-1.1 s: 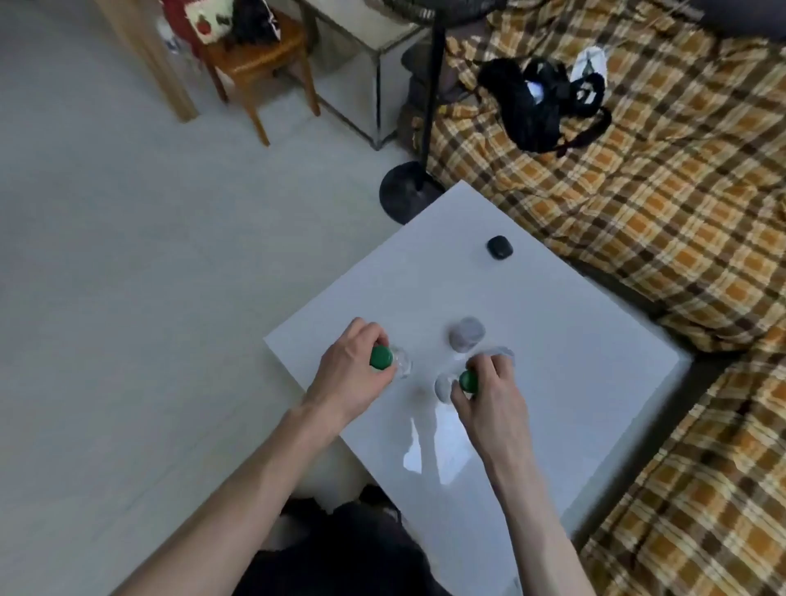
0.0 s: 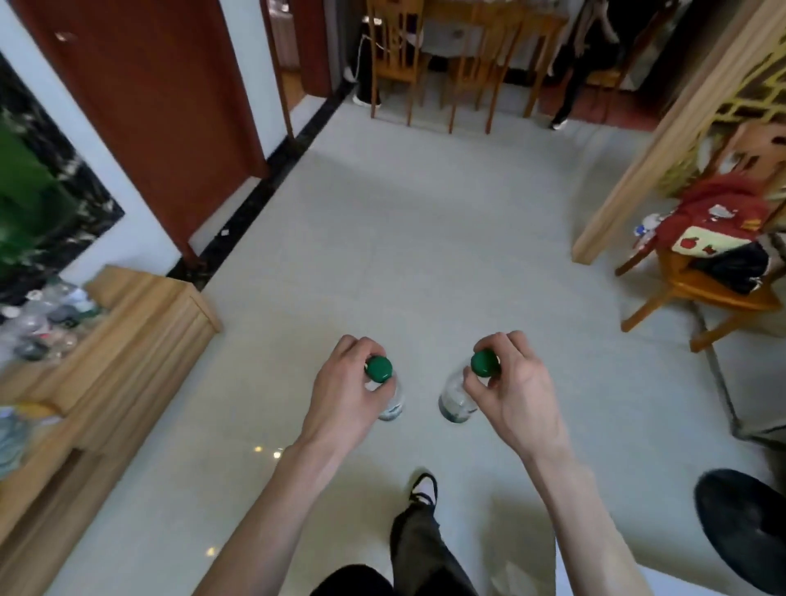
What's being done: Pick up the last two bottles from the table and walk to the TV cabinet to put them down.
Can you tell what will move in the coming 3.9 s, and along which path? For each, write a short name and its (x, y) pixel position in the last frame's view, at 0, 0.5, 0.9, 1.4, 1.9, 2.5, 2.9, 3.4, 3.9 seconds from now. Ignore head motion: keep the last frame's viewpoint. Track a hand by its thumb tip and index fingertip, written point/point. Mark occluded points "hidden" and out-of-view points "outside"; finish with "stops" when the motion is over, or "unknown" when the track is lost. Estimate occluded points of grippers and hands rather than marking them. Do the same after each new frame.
clear bottle with green cap: (386, 390) (296, 246) (210, 182) (95, 160) (45, 150) (35, 177) (60, 230) (75, 257) (75, 265)
clear bottle with green cap: (465, 390) (339, 220) (252, 169) (131, 140) (68, 129) (52, 161) (71, 210) (81, 241) (84, 253)
left hand: (388, 380)/(385, 368) (298, 235)/(289, 221) (206, 171)/(193, 162) (97, 149)/(81, 139) (47, 144)/(30, 135) (44, 176)/(33, 171) (69, 229)/(59, 224) (79, 258)/(71, 254) (77, 264)/(71, 262)
right hand: (472, 375)/(479, 359) (337, 207)/(335, 193) (244, 159)/(240, 147) (125, 131)/(119, 118) (62, 124)/(58, 116) (55, 167)/(47, 158) (78, 213)/(68, 206) (83, 243)/(79, 240) (88, 255)/(81, 253)

